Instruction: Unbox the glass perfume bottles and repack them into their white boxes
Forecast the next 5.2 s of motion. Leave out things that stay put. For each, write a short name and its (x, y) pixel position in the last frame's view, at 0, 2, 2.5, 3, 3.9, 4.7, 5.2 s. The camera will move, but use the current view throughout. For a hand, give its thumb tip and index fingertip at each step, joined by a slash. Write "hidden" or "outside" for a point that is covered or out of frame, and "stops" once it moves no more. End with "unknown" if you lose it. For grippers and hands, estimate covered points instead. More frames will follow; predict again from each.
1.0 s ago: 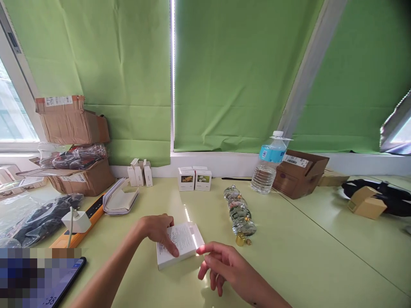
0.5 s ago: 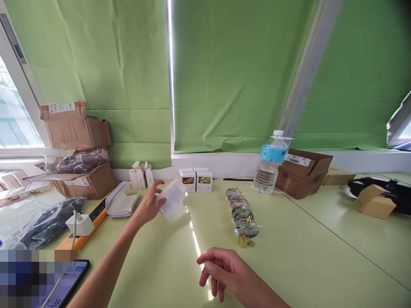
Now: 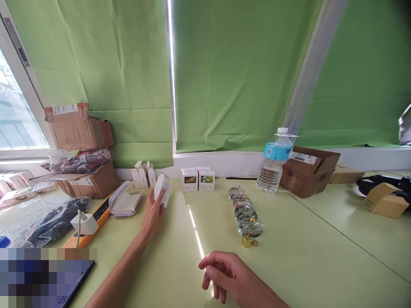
white perfume box with printed text: (162, 190) (156, 175) stops
white perfume box with yellow picture: (190, 181) (190, 181) (192, 181) (196, 201) (206, 250) (208, 267) (201, 256)
left hand: (161, 206)/(165, 192) (174, 192)/(173, 183) (190, 185)/(190, 176) (194, 204)/(195, 199) (223, 271)/(210, 224) (227, 302)/(216, 254) (220, 279)/(211, 236)

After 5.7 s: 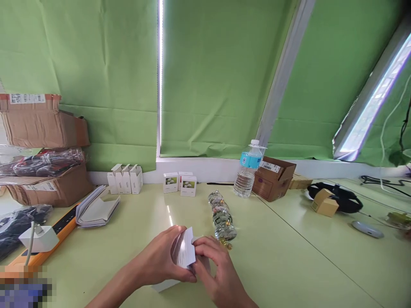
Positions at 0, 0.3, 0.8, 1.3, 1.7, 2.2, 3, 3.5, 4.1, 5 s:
white perfume box with yellow picture: (178, 260) (177, 260) (179, 260) (179, 259) (179, 260) (182, 264) (181, 270) (182, 270) (182, 272) (176, 264)
left hand: (196, 284)/(186, 249) (195, 285)/(187, 241) (198, 286)/(190, 244) (197, 282)/(191, 241) (198, 285)/(191, 244) (198, 296)/(194, 244) outside/(199, 254) outside/(199, 254) outside/(198, 255) (196, 304)/(195, 249)
right hand: (196, 261)/(192, 266) (196, 258)/(199, 275) (197, 254)/(189, 260) (196, 258)/(187, 261) (196, 264)/(186, 263) (201, 258)/(193, 262) (187, 278)/(186, 278) (185, 282)/(185, 276) (186, 274)/(187, 277) (193, 270)/(191, 262)

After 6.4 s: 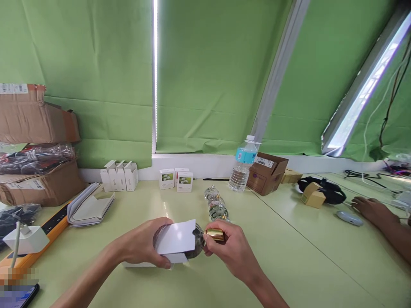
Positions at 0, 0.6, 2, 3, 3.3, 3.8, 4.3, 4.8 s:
white perfume box with yellow picture: (154, 251) (129, 238) stops
round glass perfume bottle: (195, 242) (191, 251) (180, 255) (181, 253) (187, 251) (222, 248) (232, 242) (229, 241)
gold bottle cap: (215, 234) (209, 241) (199, 266) (199, 264) (207, 273) (230, 276) (228, 258) (228, 257)
small gold spray nozzle: hidden hidden hidden (198, 277) (210, 290) (235, 295) (234, 280) (238, 261)
white cardboard insert: (177, 237) (161, 218) stops
left hand: (169, 269)/(174, 231) (193, 283)/(190, 227) (185, 264)/(184, 267) (190, 264)/(188, 243) (187, 254)/(190, 246) (224, 252)/(225, 242) (222, 236)/(219, 228) (180, 199)/(178, 200)
right hand: (207, 235)/(206, 241) (205, 244)/(208, 250) (197, 250)/(196, 241) (202, 282)/(200, 290) (214, 293)/(207, 294) (239, 297)/(230, 294) (238, 286)/(234, 293) (242, 264)/(239, 269)

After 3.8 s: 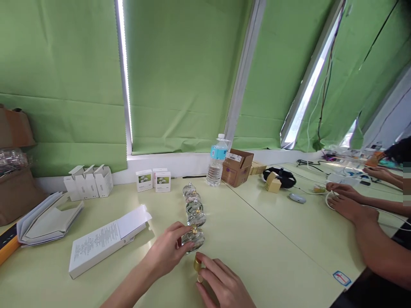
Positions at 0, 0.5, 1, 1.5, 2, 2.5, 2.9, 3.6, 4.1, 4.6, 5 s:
white perfume box with yellow picture: (96, 248) (96, 248) (96, 248) (96, 248) (93, 249) (78, 253) (75, 252) stops
round glass perfume bottle: (192, 240) (200, 232) stops
gold bottle cap: (198, 264) (198, 247) stops
small gold spray nozzle: (200, 279) (201, 265) (208, 249) (207, 249) (206, 245) stops
white cardboard insert: (134, 222) (134, 222) (134, 222) (134, 222) (131, 220) (127, 220) (141, 196) (139, 197) (82, 196) (58, 205) (44, 213)
left hand: (194, 242)/(196, 233) (192, 229)/(191, 221) (151, 199)/(151, 201) (123, 193)/(124, 193) (123, 242)/(123, 214) (115, 252)/(120, 224) (131, 220)/(124, 194) (120, 195)/(131, 198) (72, 204)/(71, 203) (54, 217)/(42, 216) (45, 231)/(36, 226)
right hand: (205, 280)/(198, 279) (206, 270)/(203, 278) (212, 250)/(210, 256) (213, 255)/(209, 260) (164, 265)/(162, 257) (139, 215)/(144, 219) (152, 186)/(155, 191) (162, 182)/(163, 182) (151, 188)/(149, 189) (145, 193)/(142, 194) (138, 199)/(136, 202)

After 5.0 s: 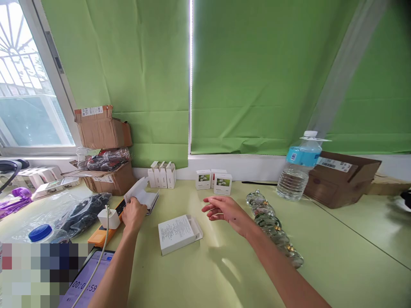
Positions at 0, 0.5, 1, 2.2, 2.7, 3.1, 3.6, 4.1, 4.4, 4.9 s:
white perfume box with yellow picture: (177, 234) (177, 234) (178, 233) (184, 191) (175, 179) stops
white perfume box with green picture: (222, 184) (222, 184) (222, 184) (222, 184) (222, 184) (222, 184) (222, 184) (225, 186) (217, 193) (204, 214)
right hand: (209, 199)/(205, 201) (204, 204)/(201, 208) (196, 217)/(194, 220) (200, 223)/(193, 225) stops

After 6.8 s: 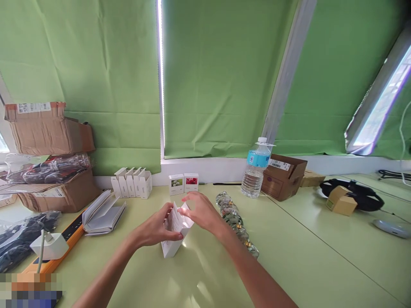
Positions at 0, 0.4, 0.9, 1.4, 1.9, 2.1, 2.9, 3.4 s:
white perfume box with green picture: (175, 232) (173, 233) (171, 234) (171, 234) (172, 238) (171, 238) (168, 239) (154, 234)
left hand: (181, 236)/(179, 213) (179, 236)/(178, 211) (177, 238)/(175, 213) (177, 240)/(177, 206) (178, 255)/(181, 226) (178, 258)/(181, 228) (182, 251)/(182, 222) (171, 241)/(167, 220)
right hand: (182, 209)/(182, 202) (181, 214)/(177, 218) (182, 222)/(190, 232) (182, 228)/(179, 223) (184, 232)/(188, 229) (184, 234)/(188, 232) (181, 230)/(186, 229) (193, 212)/(198, 216)

